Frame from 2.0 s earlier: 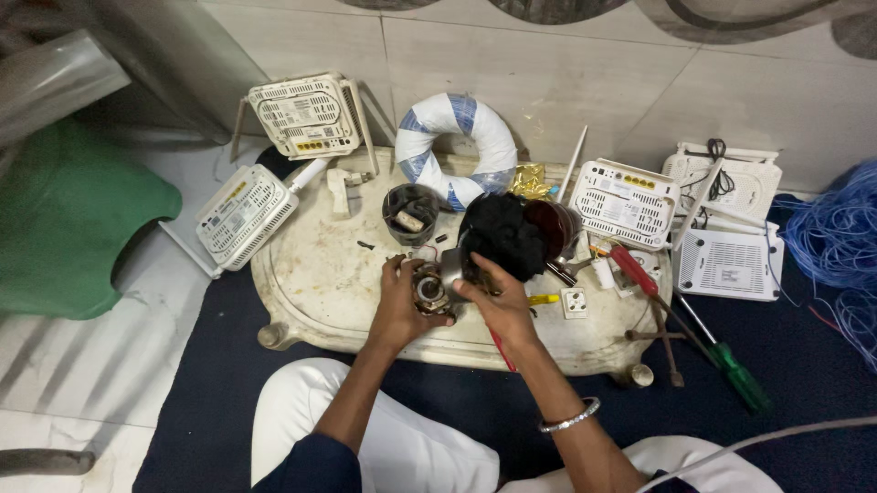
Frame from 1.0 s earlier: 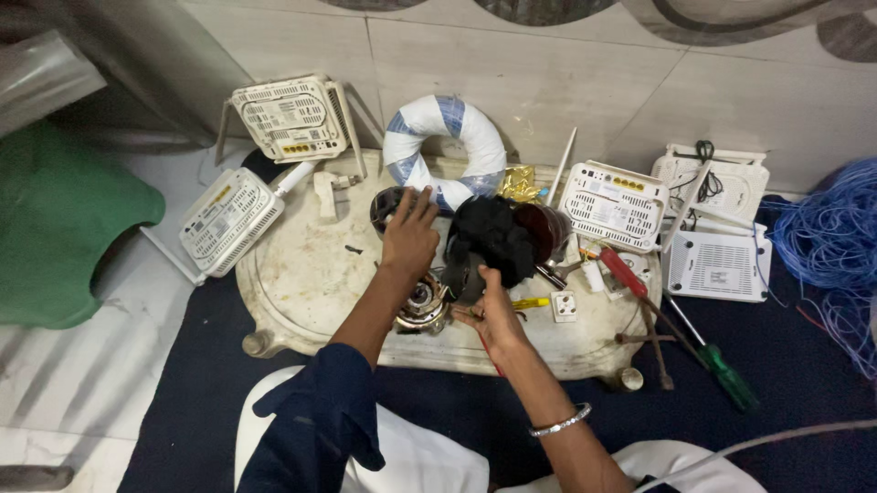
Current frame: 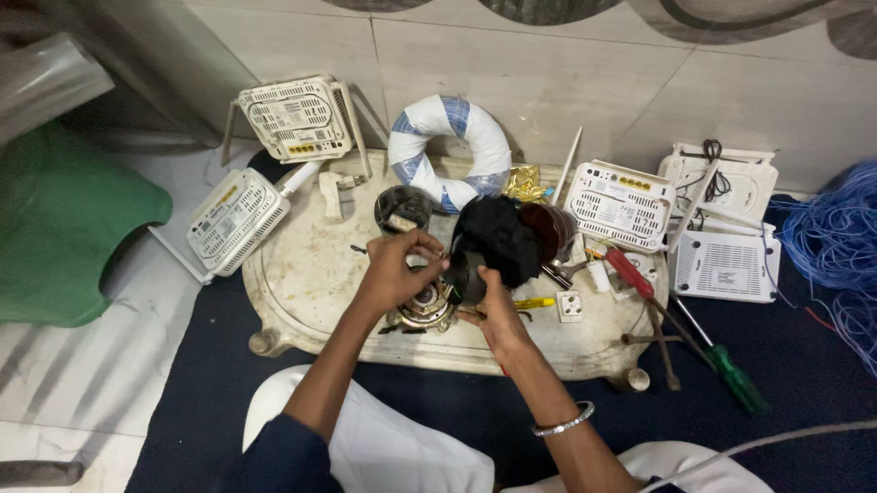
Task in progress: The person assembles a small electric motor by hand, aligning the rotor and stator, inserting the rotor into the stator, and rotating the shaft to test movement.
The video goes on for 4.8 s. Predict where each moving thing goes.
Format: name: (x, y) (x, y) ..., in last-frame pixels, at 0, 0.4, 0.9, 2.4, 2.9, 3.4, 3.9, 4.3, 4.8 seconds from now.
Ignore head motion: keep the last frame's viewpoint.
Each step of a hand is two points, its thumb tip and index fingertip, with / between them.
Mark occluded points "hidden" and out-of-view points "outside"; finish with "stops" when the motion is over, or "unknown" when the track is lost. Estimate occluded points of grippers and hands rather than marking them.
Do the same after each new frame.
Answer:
dark round motor rotor cup: (466, 278) (464, 277) (464, 280) (461, 275) (462, 276) (471, 269) (479, 266) (477, 270) (469, 278)
left hand: (448, 264)/(438, 252) (422, 282)/(426, 269) (425, 294)/(428, 280) (425, 342)/(405, 262) (434, 325)/(418, 268) (444, 323)/(410, 252) (441, 326)/(395, 240) (447, 329)/(411, 253) (444, 331)/(402, 246)
right hand: (483, 268)/(464, 276) (480, 270)/(465, 278) (479, 271)/(463, 279) (479, 266)/(459, 277) (480, 264)/(462, 273) (492, 258)/(470, 256) (502, 255)/(476, 251) (497, 258)/(479, 257) (487, 265)/(470, 267)

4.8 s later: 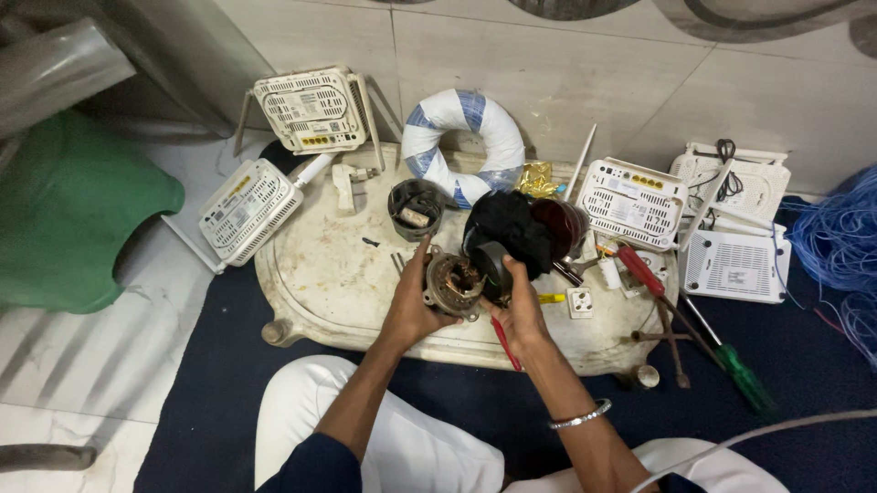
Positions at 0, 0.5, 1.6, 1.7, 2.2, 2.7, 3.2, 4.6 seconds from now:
metal motor stator housing with copper windings: (452, 285) (449, 284) (445, 284) (443, 284) (438, 282) (435, 282) (433, 279) (423, 273)
dark round motor rotor cup: (491, 271) (489, 271) (483, 268) (480, 270) (477, 274) (472, 275) (472, 272) (476, 266)
left hand: (465, 323)/(425, 238) (465, 317)/(442, 259) (467, 321)/(437, 245) (465, 326)/(436, 244) (465, 312)/(436, 251) (459, 312)/(429, 249) (454, 305)/(430, 255) (408, 276)/(415, 245)
right hand: (509, 258)/(491, 260) (508, 258)/(493, 260) (494, 261)/(482, 262) (488, 264)/(478, 265) (482, 269)/(477, 265) (472, 285)/(473, 247) (466, 298)/(475, 241) (486, 274)/(486, 232)

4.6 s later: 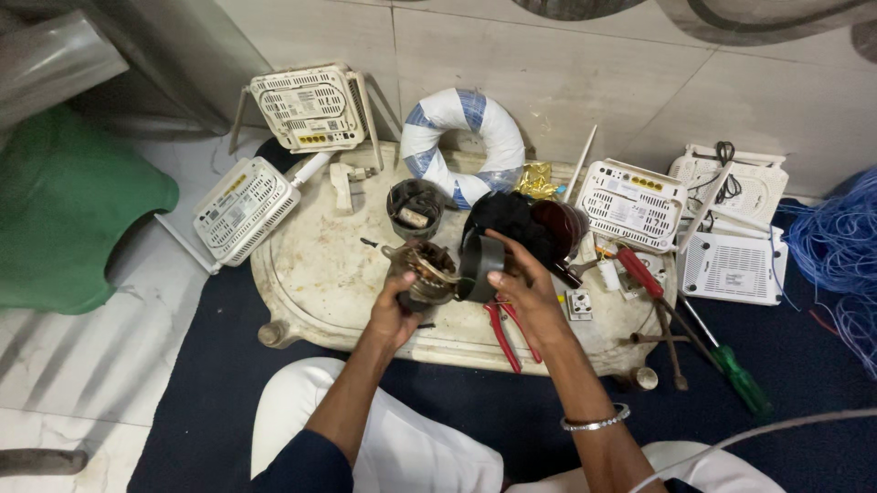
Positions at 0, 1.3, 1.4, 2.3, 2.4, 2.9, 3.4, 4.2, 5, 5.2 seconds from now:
dark round motor rotor cup: (480, 267) (506, 305) (508, 303) (513, 304) (512, 304) (510, 308) (508, 310) (508, 310) (505, 263) (502, 268)
left hand: (411, 277)/(417, 245) (395, 265)/(438, 254) (397, 265)/(438, 254) (399, 265)/(443, 262) (400, 265)/(444, 262) (400, 267)/(443, 264) (398, 266)/(440, 260) (402, 266)/(443, 262) (387, 262)/(426, 244) (378, 258)/(423, 241)
right hand: (490, 276)/(489, 233) (523, 267)/(453, 277) (527, 264)/(456, 279) (539, 263)/(456, 285) (534, 263)/(450, 286) (531, 266)/(452, 283) (526, 270)/(455, 284) (525, 271)/(455, 287) (527, 248)/(517, 230) (484, 276)/(505, 247)

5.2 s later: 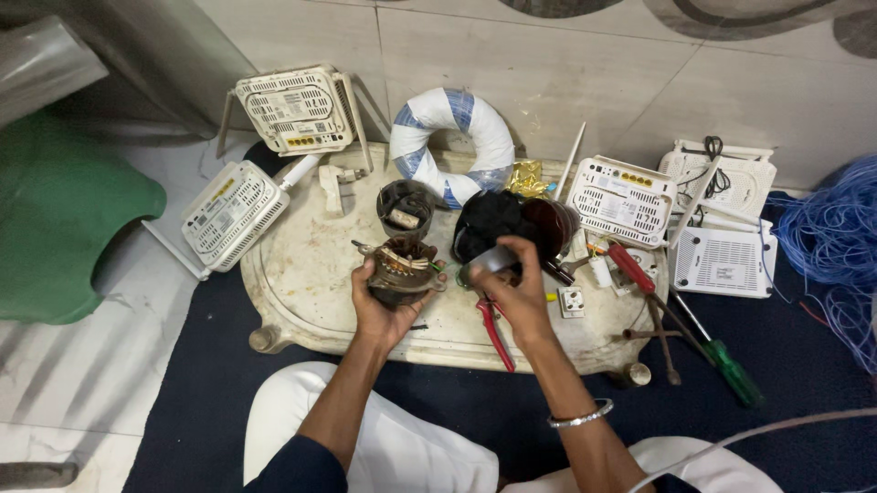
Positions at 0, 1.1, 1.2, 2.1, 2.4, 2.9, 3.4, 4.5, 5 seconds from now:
metal motor stator housing with copper windings: (401, 271) (409, 273) (413, 274) (427, 276) (431, 276) (431, 283) (424, 292) (424, 308) (424, 308)
dark round motor rotor cup: (491, 268) (462, 299) stops
short metal motor shaft: hidden hidden hidden hidden hidden hidden (424, 289) (410, 277) (406, 283)
left hand: (368, 259)/(414, 241) (374, 257)/(420, 243) (378, 259)/(424, 248) (406, 269)/(434, 261) (412, 275)/(431, 260) (410, 260)/(426, 253) (409, 258)/(415, 263) (431, 273)/(416, 280) (421, 268)/(411, 274)
right hand: (476, 275)/(496, 245) (477, 270)/(481, 253) (471, 268)/(471, 251) (469, 268)/(458, 269) (468, 272)/(469, 276) (459, 295)/(459, 271) (439, 308)/(452, 281) (453, 288)/(457, 277) (447, 273)/(442, 263)

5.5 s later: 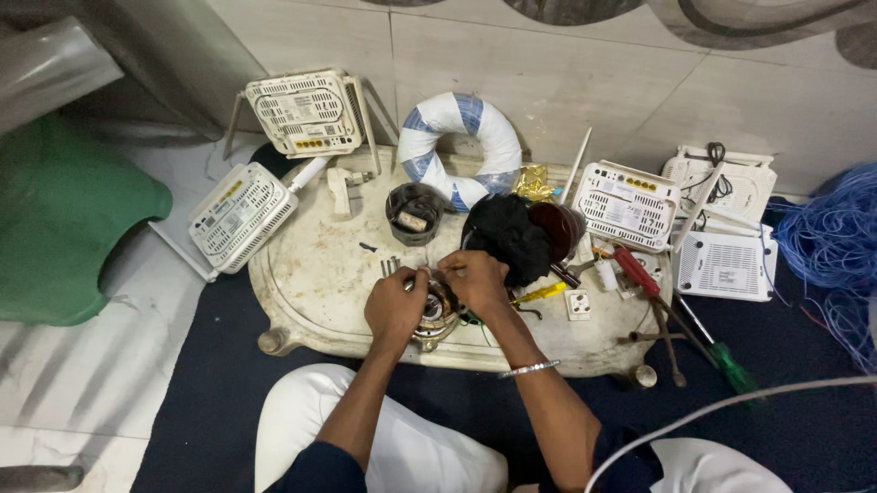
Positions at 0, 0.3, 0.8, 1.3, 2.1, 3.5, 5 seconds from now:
thin red and black wire piece: (430, 259) (442, 257) (455, 275) (452, 279) (465, 280) (453, 282) (454, 285)
left hand: (423, 269)/(415, 276) (426, 267)/(416, 269) (446, 266)/(440, 252) (433, 259)/(430, 254) (460, 282)/(459, 274) (452, 313)/(442, 302) (451, 314)/(436, 304)
right hand: (446, 272)/(442, 267) (467, 274)/(459, 264) (485, 296)/(474, 285) (481, 301)/(476, 290) (473, 284)/(469, 280) (472, 294)/(468, 292) (469, 296)/(466, 289)

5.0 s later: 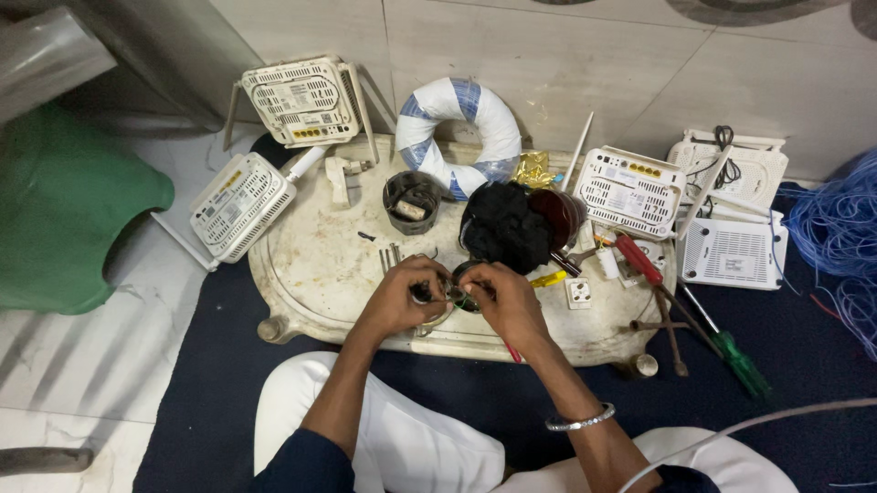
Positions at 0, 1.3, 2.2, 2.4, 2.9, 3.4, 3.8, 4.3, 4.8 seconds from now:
metal motor stator housing with copper windings: (428, 294) (429, 292) (431, 293) (432, 294) (431, 297) (434, 292) (443, 283) (455, 282) (445, 276)
thin red and black wire piece: (451, 279) (451, 273) (461, 265) (459, 262) (454, 252) (454, 252) hidden hidden hidden
left hand: (448, 308)/(433, 298) (448, 311)/(432, 291) (446, 327)/(433, 260) (447, 329)/(436, 266) (445, 331)/(439, 271) (449, 323)/(444, 253) (460, 322)/(446, 229) (452, 294)/(404, 207) (417, 266)/(447, 265)
right hand: (467, 290)/(464, 283) (465, 283)/(464, 274) (465, 283)/(467, 269) (462, 288)/(457, 246) (458, 298)/(461, 278) (440, 300)/(457, 278) (444, 290)/(461, 265) (470, 282)/(477, 261) (464, 273)/(467, 263)

